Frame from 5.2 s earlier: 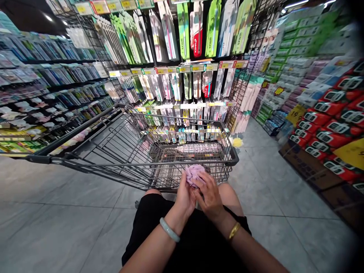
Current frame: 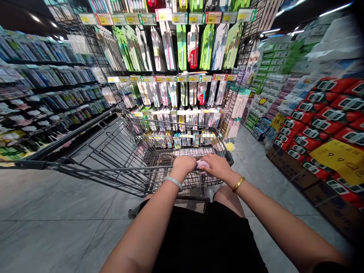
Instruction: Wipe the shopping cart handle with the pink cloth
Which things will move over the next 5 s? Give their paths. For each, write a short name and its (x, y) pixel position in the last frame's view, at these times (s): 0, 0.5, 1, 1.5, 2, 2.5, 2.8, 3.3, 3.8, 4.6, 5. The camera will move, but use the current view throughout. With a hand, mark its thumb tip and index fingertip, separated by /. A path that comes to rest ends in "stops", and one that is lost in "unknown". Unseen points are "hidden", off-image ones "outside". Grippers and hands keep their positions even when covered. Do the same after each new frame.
pink cloth: (202, 165) (211, 166) (204, 171) (221, 178) (215, 185) (206, 181) (208, 180) (208, 170) (210, 169) (208, 175) (206, 178)
gray wire shopping cart: (151, 153) (148, 154) (146, 157) (145, 161) (147, 164) (145, 168) (144, 167) (143, 165) (146, 164) (140, 168) (140, 166)
right hand: (200, 166)/(202, 162) (209, 159)/(207, 158) (204, 173)/(203, 168) (220, 178)/(216, 173) (216, 186)/(211, 181) (211, 185)/(207, 181) (210, 179)/(209, 177) (210, 171)/(210, 170) (210, 165)/(211, 163) (210, 171)/(206, 169) (211, 176)/(205, 173)

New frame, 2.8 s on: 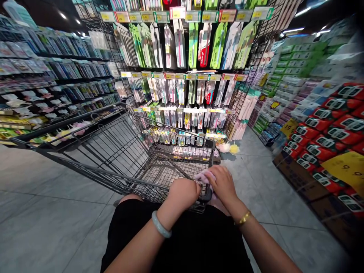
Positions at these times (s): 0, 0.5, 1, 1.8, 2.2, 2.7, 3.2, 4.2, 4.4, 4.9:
pink cloth: (205, 177) (206, 167) (209, 167) (206, 173) (204, 175) (206, 163) (208, 170) (207, 176) (197, 179) (196, 181)
left hand: (198, 185)/(192, 191) (198, 187)/(193, 191) (201, 184)/(195, 191) (201, 186)/(197, 193) (200, 191)/(195, 196) (199, 189)/(195, 196) (201, 186)/(198, 192) (200, 182)/(198, 187) (191, 180)/(188, 184) (170, 174)/(166, 180)
right hand: (207, 176)/(207, 174) (208, 168)/(208, 168) (209, 162)/(211, 161) (208, 169)/(205, 167) (209, 173)/(203, 170) (212, 162)/(208, 160) (214, 171)/(209, 166) (213, 182)/(207, 180) (202, 189)/(196, 189) (185, 185)/(178, 181)

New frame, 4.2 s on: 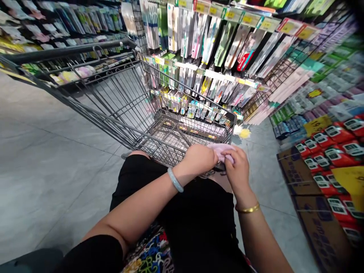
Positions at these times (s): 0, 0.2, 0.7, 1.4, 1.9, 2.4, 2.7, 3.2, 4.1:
pink cloth: (222, 152) (212, 153) (211, 155) (203, 151) (202, 153) (201, 151) (205, 154) (198, 158) (190, 137)
gray wire shopping cart: (152, 111) (155, 112) (160, 113) (160, 110) (164, 113) (160, 112) (161, 113) (159, 114) (157, 113)
left hand: (213, 157)/(208, 161) (203, 152)/(198, 156) (181, 141)/(175, 146) stops
right hand: (228, 161)/(222, 157) (216, 164)/(209, 163) (197, 156)/(190, 150) (202, 155)/(197, 149) (195, 156)/(195, 146) (204, 160)/(196, 148) (208, 160)/(203, 147) (192, 149)/(185, 144) (187, 142)/(186, 139)

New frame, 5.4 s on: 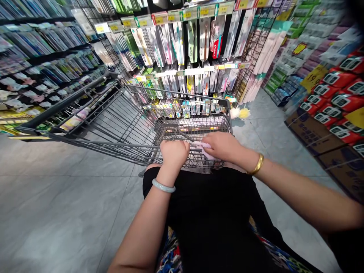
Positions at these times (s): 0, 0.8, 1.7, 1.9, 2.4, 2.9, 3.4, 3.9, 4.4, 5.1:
pink cloth: (204, 149) (207, 140) (212, 127) (195, 128) (214, 124) (208, 127) (192, 126) (206, 124) (215, 123) (193, 128)
gray wire shopping cart: (156, 126) (158, 126) (157, 123) (156, 124) (156, 123) (157, 125) (159, 127) (164, 127) (172, 127) (181, 126)
left hand: (185, 142)/(181, 149) (192, 138)/(186, 144) (186, 131)/(185, 136) (187, 131)/(185, 135) (172, 129)/(169, 137) (172, 129)/(167, 138) (172, 130)/(168, 138) (178, 130)/(175, 137) (189, 132)/(189, 133) (164, 135)/(162, 140)
right hand: (205, 147)/(207, 147) (206, 142)/(209, 140) (208, 123)/(210, 128) (197, 125)/(201, 129) (212, 120)/(215, 125) (207, 125)/(212, 129) (194, 124)/(198, 127) (206, 121)/(209, 126) (211, 120)/(215, 124) (196, 123)/(201, 129)

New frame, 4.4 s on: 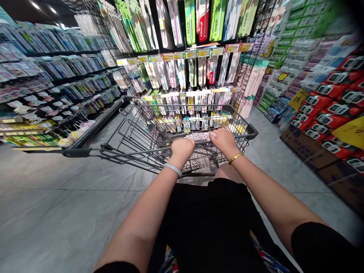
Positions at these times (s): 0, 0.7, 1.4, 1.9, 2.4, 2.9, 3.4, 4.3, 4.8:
pink cloth: (212, 136) (193, 141) (184, 142) (167, 146) (169, 147) (179, 159) (171, 165) (195, 166) (215, 164)
gray wire shopping cart: (175, 139) (183, 138) (185, 138) (182, 137) (184, 138) (187, 139) (185, 138) (185, 135) (183, 132)
left hand: (189, 143)/(189, 145) (167, 146)/(165, 151) (166, 148)/(164, 152) (159, 149)/(156, 155) (160, 149)/(159, 153) (165, 147)/(160, 156) (164, 148)/(160, 155) (208, 143)/(196, 149) (204, 141)/(191, 150)
right hand: (209, 134)/(213, 137) (196, 136)/(200, 141) (185, 141)/(189, 143) (169, 151)/(169, 146) (165, 159)/(160, 159) (169, 168)/(166, 168) (170, 170)/(169, 170) (192, 166)/(188, 166) (218, 161)/(212, 159)

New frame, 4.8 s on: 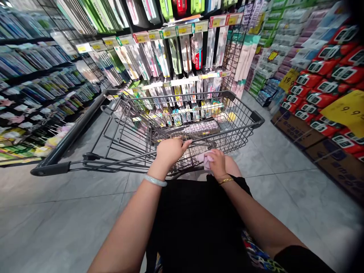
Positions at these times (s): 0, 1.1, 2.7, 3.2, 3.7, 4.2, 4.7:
pink cloth: (208, 161) (228, 138) hidden hidden (178, 166) (162, 172) (142, 178)
gray wire shopping cart: (167, 132) (176, 126) (170, 128) (165, 131) (158, 134) (156, 138) (153, 138)
left hand: (192, 141)/(180, 151) (219, 134)/(201, 143) (212, 135)/(195, 144) (200, 136)/(190, 139) (155, 146)/(148, 157) (153, 146)/(149, 156) (146, 149)/(150, 153)
right hand: (211, 158)/(205, 156) (233, 141)/(233, 135) unknown

